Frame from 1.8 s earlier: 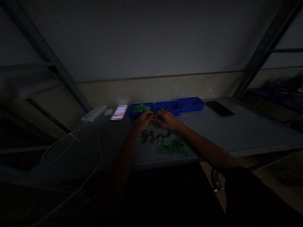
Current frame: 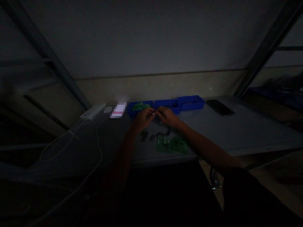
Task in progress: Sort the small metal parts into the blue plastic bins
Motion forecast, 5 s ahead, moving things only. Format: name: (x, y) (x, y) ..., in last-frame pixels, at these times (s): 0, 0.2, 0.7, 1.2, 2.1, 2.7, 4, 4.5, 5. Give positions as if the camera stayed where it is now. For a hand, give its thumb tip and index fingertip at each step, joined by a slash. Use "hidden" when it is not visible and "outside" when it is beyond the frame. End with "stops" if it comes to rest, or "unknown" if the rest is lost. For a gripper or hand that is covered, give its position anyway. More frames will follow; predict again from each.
small metal cylinder: (154, 113) (155, 113) (153, 113) (169, 105) hidden hidden hidden hidden hidden
small metal cylinder: hidden hidden hidden hidden (153, 122) (157, 113) (160, 112) (165, 105) hidden
left hand: (155, 115)/(155, 113) (154, 115)/(154, 112) (152, 112)/(152, 119) (145, 127)/(145, 125) (155, 123)/(153, 125) (157, 111)/(155, 119) (158, 113)/(157, 114) (161, 125)/(163, 122) (157, 120)/(157, 120)
right hand: (155, 113)/(155, 115) (155, 111)/(155, 116) (155, 113)/(155, 115) (169, 105)/(168, 104) (157, 117)/(156, 116) (158, 114)/(159, 116) (159, 113)/(159, 112) (165, 108)/(166, 108) (159, 111)/(159, 110)

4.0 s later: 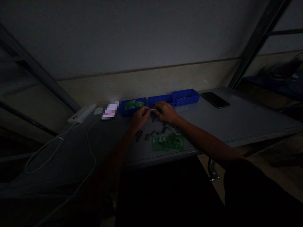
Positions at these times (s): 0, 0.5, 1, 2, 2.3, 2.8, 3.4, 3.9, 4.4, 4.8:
small metal cylinder: (153, 110) (159, 101) hidden hidden hidden hidden hidden hidden hidden hidden
small metal cylinder: hidden hidden (149, 116) (150, 108) (151, 111) (161, 99) (159, 102) hidden hidden hidden
left hand: (152, 110)/(151, 112) (156, 123)/(158, 119) (151, 118)/(152, 118) (149, 110)/(150, 109) (150, 112)/(151, 115) (148, 121)/(150, 122) (146, 119)/(149, 122) (144, 125)/(146, 123) stops
right hand: (153, 111)/(153, 109) (159, 104)/(160, 104) (153, 108)/(152, 108) (150, 110)/(151, 110) (152, 113)/(151, 111) (160, 99)/(161, 101) (158, 100)/(160, 101) (164, 105)/(164, 107) (154, 118)/(153, 116) (152, 117)/(151, 116)

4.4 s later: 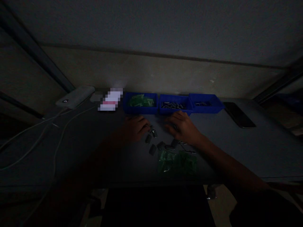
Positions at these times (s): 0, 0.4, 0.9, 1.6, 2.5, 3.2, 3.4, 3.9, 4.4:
small metal cylinder: hidden hidden (152, 127) (158, 124) (163, 122) (164, 121) (165, 122) (179, 105) hidden
left hand: (151, 128)/(151, 129) (151, 127)/(151, 128) (150, 129)/(151, 126) (155, 122)/(153, 129) (160, 120)/(157, 128) (162, 124)/(162, 120) (161, 122)/(161, 122) (155, 133)/(154, 128) (156, 129)/(158, 129)
right hand: (166, 127)/(164, 123) (163, 124)/(161, 121) (159, 130)/(157, 127) (160, 128)/(159, 125) (164, 127)/(163, 121) (166, 124)/(166, 123) (164, 128)/(165, 119) (179, 108)/(178, 108) (184, 104)/(184, 106)

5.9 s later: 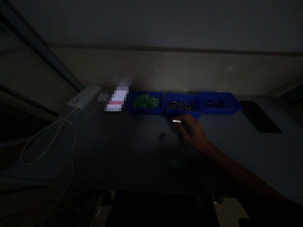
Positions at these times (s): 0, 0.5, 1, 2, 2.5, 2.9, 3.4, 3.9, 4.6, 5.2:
small metal cylinder: (177, 121) (176, 121) (165, 121) (168, 123) (170, 121) (169, 121) (169, 124) (187, 103) hidden hidden
small metal cylinder: (162, 136) (162, 136) (162, 136) (162, 136) (162, 136) (162, 136) (162, 136) (161, 136) (166, 120) (168, 121)
right hand: (176, 124)/(173, 121) (176, 123)/(172, 120) (168, 124)/(165, 122) (171, 127)/(168, 123) (173, 124)/(170, 123) (170, 125)/(169, 123) (168, 129)/(167, 122) (188, 101)/(189, 101) (170, 125)/(167, 120) (168, 125)/(168, 123)

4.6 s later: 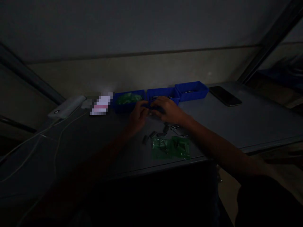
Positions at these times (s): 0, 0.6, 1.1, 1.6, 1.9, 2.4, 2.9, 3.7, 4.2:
small metal cylinder: (150, 109) (151, 109) (151, 109) (155, 98) (160, 98) hidden hidden hidden hidden
small metal cylinder: hidden hidden hidden hidden hidden (149, 130) (150, 113) (159, 97) hidden
small metal cylinder: hidden (145, 140) (145, 140) (145, 140) (145, 140) (145, 140) (145, 140) (148, 132) (147, 108)
left hand: (149, 108)/(150, 102) (149, 109)/(151, 106) (147, 107)/(149, 113) (160, 127)/(160, 122) (160, 126)/(161, 126) (151, 127)/(156, 130) (149, 117)/(150, 118) (151, 139)/(152, 131) (147, 111)/(145, 106)
right hand: (153, 112)/(150, 108) (150, 111)/(151, 112) (149, 112)/(149, 108) (159, 98)/(160, 99) (163, 98)/(164, 98) (166, 97)/(166, 98) (151, 112)/(150, 109) (159, 98)/(159, 98) (151, 108)/(149, 110)

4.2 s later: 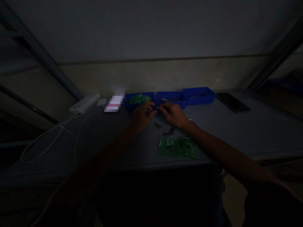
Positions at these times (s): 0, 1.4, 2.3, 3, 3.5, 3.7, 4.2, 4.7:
small metal cylinder: (156, 108) (174, 100) hidden hidden hidden hidden hidden hidden
small metal cylinder: (158, 125) (159, 123) (157, 110) (157, 109) (156, 110) (158, 110) (173, 100) hidden
small metal cylinder: hidden hidden hidden hidden hidden hidden (169, 130) (164, 120)
left hand: (156, 111)/(155, 107) (160, 123)/(161, 125) (154, 109)/(155, 107) (156, 109)/(156, 110) (154, 108)/(155, 109) (156, 111)/(156, 115) (168, 133)/(169, 133) (162, 121)/(163, 121)
right hand: (160, 108)/(158, 110) (173, 99)/(174, 101) (158, 111)/(158, 112) (157, 111)/(158, 112) (156, 112)/(156, 110) (159, 109)/(160, 110) (172, 99)/(174, 100) (171, 101)/(171, 102)

